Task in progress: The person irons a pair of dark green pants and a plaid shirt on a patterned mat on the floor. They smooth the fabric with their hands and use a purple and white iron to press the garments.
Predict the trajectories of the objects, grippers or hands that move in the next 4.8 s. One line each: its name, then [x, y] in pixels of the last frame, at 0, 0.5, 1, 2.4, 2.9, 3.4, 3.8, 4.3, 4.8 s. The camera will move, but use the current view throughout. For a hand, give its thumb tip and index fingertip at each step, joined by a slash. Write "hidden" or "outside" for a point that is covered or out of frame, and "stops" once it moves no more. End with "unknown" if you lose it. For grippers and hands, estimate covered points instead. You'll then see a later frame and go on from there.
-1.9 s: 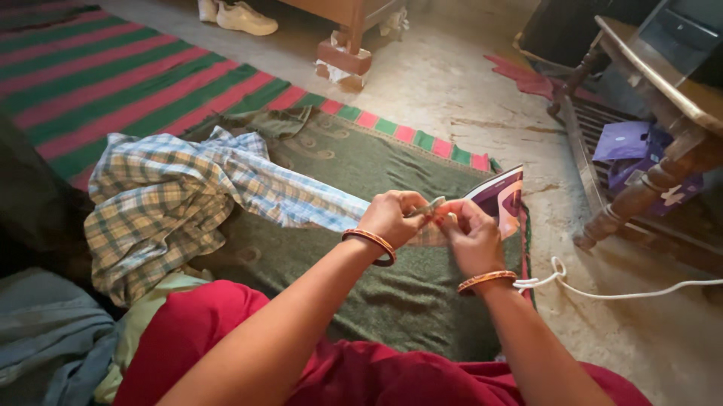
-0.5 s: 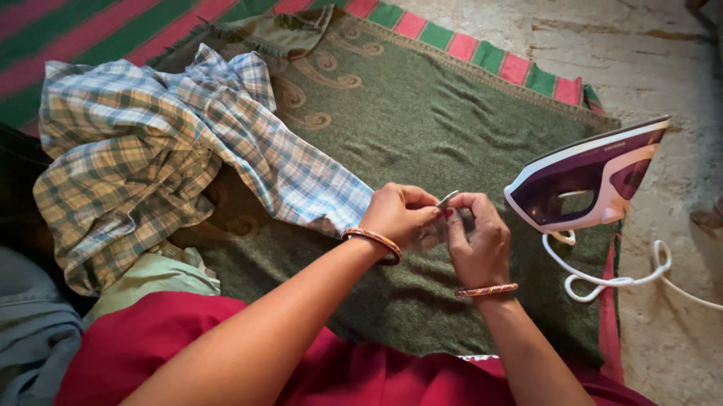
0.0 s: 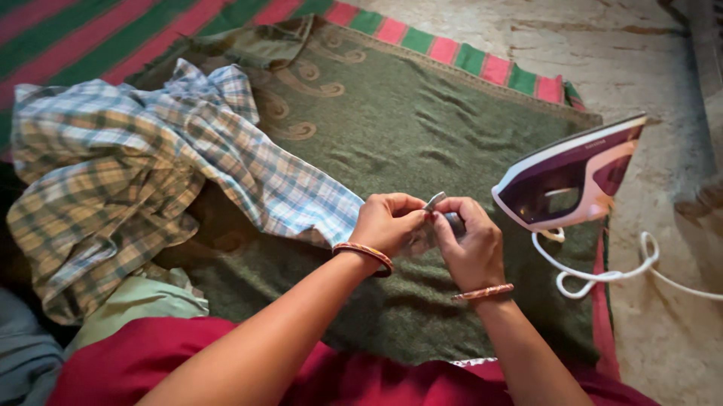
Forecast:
plaid shirt: [141, 164] [163, 159] [173, 156] stops
left hand: [426, 213]/[428, 211] [435, 214]/[441, 205] [434, 209]/[434, 212] [433, 219]/[433, 214] [434, 220]/[428, 215] [429, 225]/[427, 215] [429, 214]/[426, 208] [443, 221]/[440, 215] [436, 218]/[431, 214]
right hand: [438, 216]/[442, 207] [450, 206]/[451, 203] [448, 211]/[446, 207] [449, 213]/[446, 207] [453, 214]/[452, 207] [452, 218]/[458, 206] [450, 217]/[456, 199] [454, 215]/[466, 201] [452, 221]/[448, 203]

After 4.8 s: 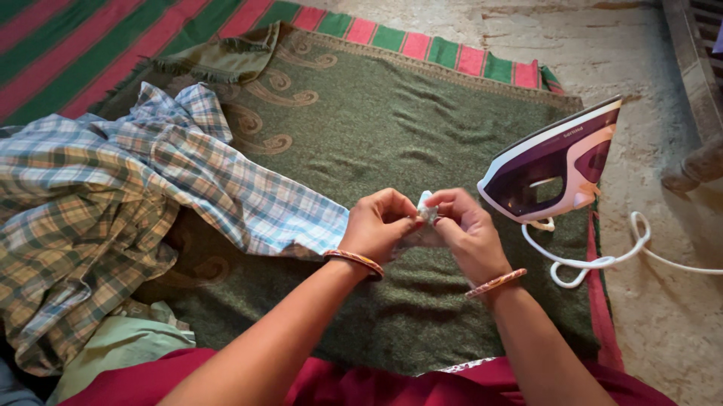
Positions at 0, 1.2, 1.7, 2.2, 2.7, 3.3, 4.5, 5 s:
plaid shirt: [130, 189] [139, 173] [105, 166] [123, 163] [166, 222] [164, 189] [128, 171] [221, 190]
left hand: [419, 220]/[413, 216] [208, 161]/[234, 123] [205, 114]/[213, 111] [152, 29]/[140, 35] [203, 153]/[186, 87] [122, 20]/[121, 15] [71, 25]/[36, 11] [233, 121]/[210, 100]
right hand: [435, 222]/[429, 203] [438, 216]/[446, 191] [467, 145]/[474, 120] outside outside outside [643, 85]/[625, 64] [425, 75]/[439, 43]

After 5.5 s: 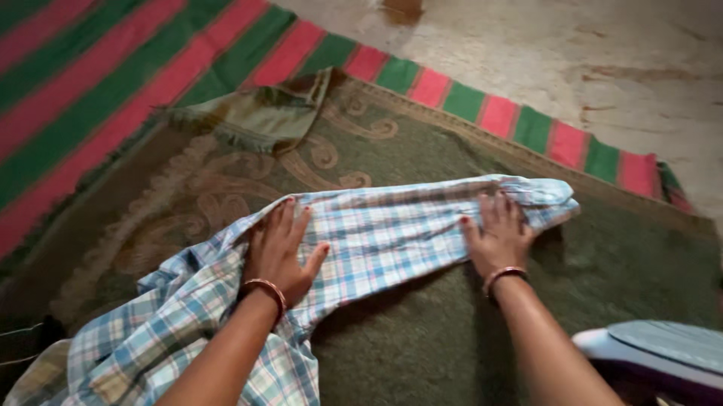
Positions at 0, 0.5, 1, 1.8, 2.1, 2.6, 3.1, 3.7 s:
plaid shirt: [282, 310] [290, 309] [264, 322] [246, 315] [250, 315] [244, 322] [255, 319] [241, 291]
left hand: [324, 245]/[307, 206] [327, 245]/[314, 213] [221, 244]/[202, 220] [160, 201]/[165, 188] [241, 200]/[248, 195] [309, 265]/[255, 194] [296, 232]/[251, 192] [355, 268]/[336, 228]
right hand: [465, 220]/[484, 195] [407, 239]/[424, 202] [387, 252]/[398, 215] [388, 254]/[396, 218] [384, 253]/[393, 217] [401, 209]/[419, 176] [419, 210]/[435, 179] [480, 282]/[483, 262]

